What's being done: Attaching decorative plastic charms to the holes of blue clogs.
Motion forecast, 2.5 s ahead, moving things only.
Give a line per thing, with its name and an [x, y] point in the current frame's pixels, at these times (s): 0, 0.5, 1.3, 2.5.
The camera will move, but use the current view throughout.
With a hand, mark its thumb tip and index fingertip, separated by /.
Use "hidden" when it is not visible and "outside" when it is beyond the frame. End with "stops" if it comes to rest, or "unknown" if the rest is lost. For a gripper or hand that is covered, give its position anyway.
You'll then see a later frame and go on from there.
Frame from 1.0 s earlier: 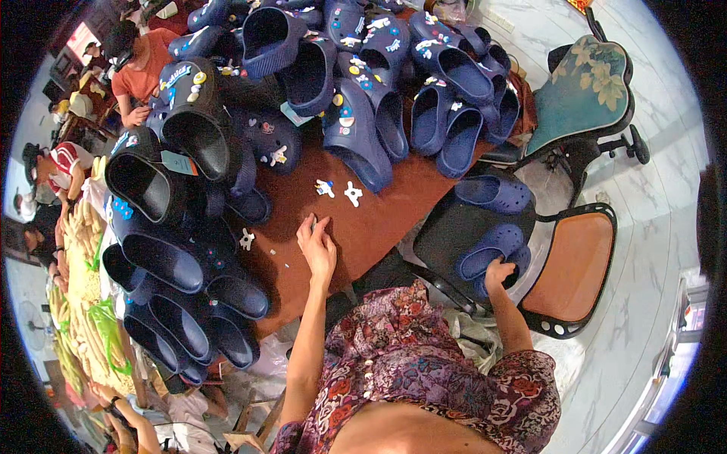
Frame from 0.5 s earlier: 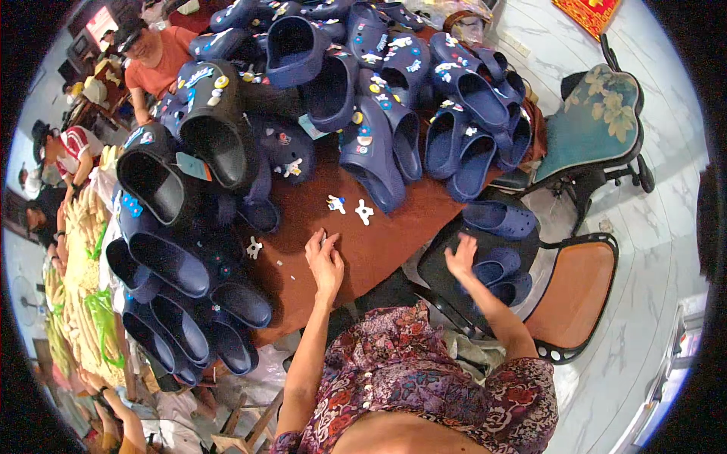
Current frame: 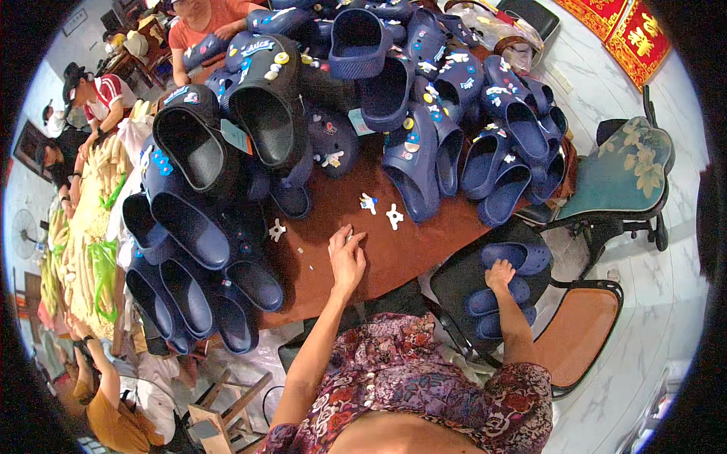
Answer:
blue clog decorated with charms: [411, 162] [411, 162] [413, 191] [373, 252]
left hand: [356, 250]/[361, 235] [356, 246]/[358, 231] [356, 244]/[356, 231] [357, 218]/[337, 214]
right hand: [487, 270]/[497, 260] [443, 223]/[460, 203] [436, 206]/[444, 175] [379, 217]/[392, 215]

